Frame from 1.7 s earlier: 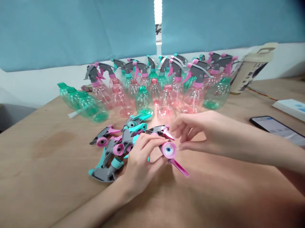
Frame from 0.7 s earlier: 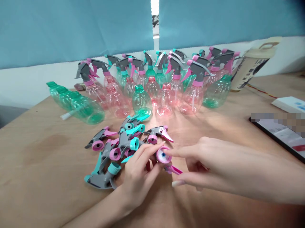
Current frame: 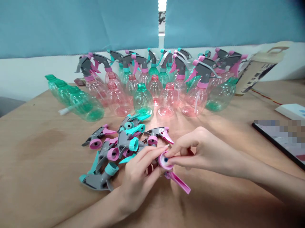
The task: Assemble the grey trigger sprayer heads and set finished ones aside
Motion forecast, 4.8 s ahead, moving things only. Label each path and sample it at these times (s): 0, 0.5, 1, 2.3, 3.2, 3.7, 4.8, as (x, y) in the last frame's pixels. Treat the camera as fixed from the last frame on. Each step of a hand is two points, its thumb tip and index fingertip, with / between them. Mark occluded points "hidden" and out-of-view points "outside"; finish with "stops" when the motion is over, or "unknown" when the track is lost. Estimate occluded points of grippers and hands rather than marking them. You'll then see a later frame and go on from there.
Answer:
grey sprayer head with pink collar: (168, 167) (170, 169) (171, 171) (173, 174) (174, 170) (174, 172) (175, 174)
left hand: (163, 163)/(171, 153) (166, 164)/(173, 156) (168, 166)/(175, 162) (169, 169)/(176, 164) (166, 166)/(172, 157) (168, 166)/(174, 158) (169, 168)/(176, 161)
right hand: (170, 167)/(167, 167) (170, 169)/(169, 164) (174, 169)/(181, 168) (186, 166)/(193, 176) (180, 173)/(184, 176) (187, 162)/(183, 165) (187, 165)/(173, 164)

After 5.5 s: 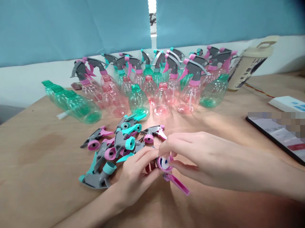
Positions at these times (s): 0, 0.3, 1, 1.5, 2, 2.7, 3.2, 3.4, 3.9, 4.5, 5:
grey sprayer head with pink collar: (167, 169) (167, 168) (167, 169) (167, 171) (165, 170) (167, 176) (172, 187) (175, 198) (176, 196) (171, 190) (173, 183)
left hand: (161, 163)/(166, 158) (159, 164)/(167, 155) (160, 163)/(166, 155) (162, 167)/(169, 156) (160, 166)/(168, 152) (167, 169)/(173, 159) (173, 179)/(182, 159) (176, 189)/(188, 164) (180, 190)/(185, 164) (177, 186)/(181, 167) (174, 178)/(181, 158)
right hand: (173, 162)/(165, 164) (177, 156)/(171, 159) (177, 161)/(175, 164) (182, 161)/(172, 165) (183, 162)/(179, 171) (176, 163)/(172, 173) (189, 181)/(187, 188) (193, 191)/(188, 200) (199, 191)/(197, 194) (183, 185)/(182, 193) (189, 177)/(189, 178)

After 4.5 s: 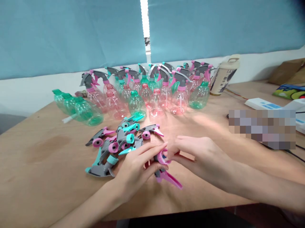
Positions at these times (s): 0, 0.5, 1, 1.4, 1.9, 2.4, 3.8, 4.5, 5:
grey sprayer head with pink collar: (163, 165) (165, 161) (164, 161) (164, 164) (159, 123) (146, 139) (152, 132) stops
grey sprayer head with teal collar: (102, 168) (102, 168) (102, 168) (102, 168) (102, 168) (102, 168) (102, 168) (107, 166) (112, 173)
left hand: (167, 162)/(170, 148) (166, 159)/(171, 143) (168, 158)/(171, 144) (164, 165)/(165, 142) (126, 160)/(124, 145) (85, 170)/(90, 166) (109, 145)/(115, 136) (113, 162)/(106, 156) (117, 177)/(110, 172)
right hand: (171, 157)/(170, 163) (175, 153)/(175, 151) (173, 155)/(172, 161) (174, 179)/(169, 147) (159, 127)/(154, 122) (141, 137)/(137, 133) (128, 158)/(125, 139) (131, 145)/(128, 136) (143, 148)/(146, 128)

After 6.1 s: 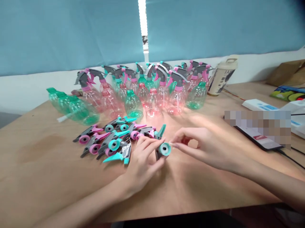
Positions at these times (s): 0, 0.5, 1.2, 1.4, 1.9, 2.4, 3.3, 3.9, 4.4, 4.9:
grey sprayer head with teal collar: (163, 148) (161, 144) (159, 144) (160, 144) (163, 146) (165, 148) (167, 152) (169, 155) (166, 150) (166, 148)
left hand: (164, 153)/(167, 142) (165, 151)/(166, 142) (161, 151)/(166, 139) (161, 152)/(167, 140) (164, 155)/(172, 139) (167, 157)/(175, 141) (170, 162)/(174, 158) (173, 166)/(178, 162) (170, 160)/(174, 147) (170, 159)/(173, 148)
right hand: (176, 146)/(173, 147) (172, 147)/(166, 149) (167, 148)/(162, 152) (168, 148)/(161, 148) (170, 150)/(166, 151) (170, 153)/(169, 152) (173, 155)/(170, 157) (176, 159)/(177, 162) (176, 149)/(179, 151) (173, 153)/(172, 152)

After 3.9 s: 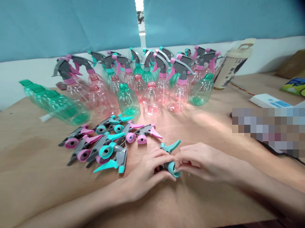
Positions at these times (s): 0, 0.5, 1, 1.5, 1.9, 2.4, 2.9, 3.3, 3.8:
grey sprayer head with teal collar: (171, 165) (167, 158) (167, 158) (167, 157) (167, 157) (167, 158) (166, 156) stops
left hand: (175, 177)/(180, 172) (171, 170)/(177, 155) (172, 169)/(175, 155) (171, 167)/(173, 152) (171, 167)/(174, 152) (171, 167)/(173, 155) (172, 167)/(174, 153) (171, 166)/(173, 155) (170, 165)/(170, 151)
right hand: (179, 170)/(180, 174) (179, 159)/(182, 161) (175, 164)/(174, 165) (177, 165)/(173, 161) (175, 164)/(170, 159) (177, 159)/(178, 159) (179, 150)/(185, 160) (180, 149)/(187, 162) (182, 150)/(182, 160)

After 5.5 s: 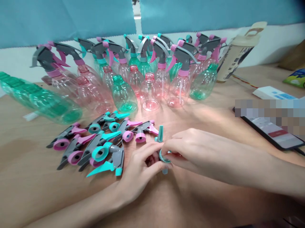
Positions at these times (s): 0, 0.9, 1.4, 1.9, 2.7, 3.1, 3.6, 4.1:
grey sprayer head with teal collar: (164, 154) (163, 151) (164, 154) (164, 161) (191, 176) (227, 133) (215, 120) (213, 116)
left hand: (166, 164)/(167, 163) (165, 162)/(171, 152) (167, 164)/(170, 144) (169, 169)/(161, 142) (180, 182)/(177, 156) (148, 152)/(155, 148) (132, 138)/(140, 135) (129, 137)/(141, 129)
right hand: (174, 156)/(175, 168) (171, 150)/(172, 161) (173, 154)/(180, 163) (167, 183)/(166, 153) (195, 182)/(186, 169) (228, 140)/(223, 131) (215, 127)/(213, 123) (199, 142)/(195, 128)

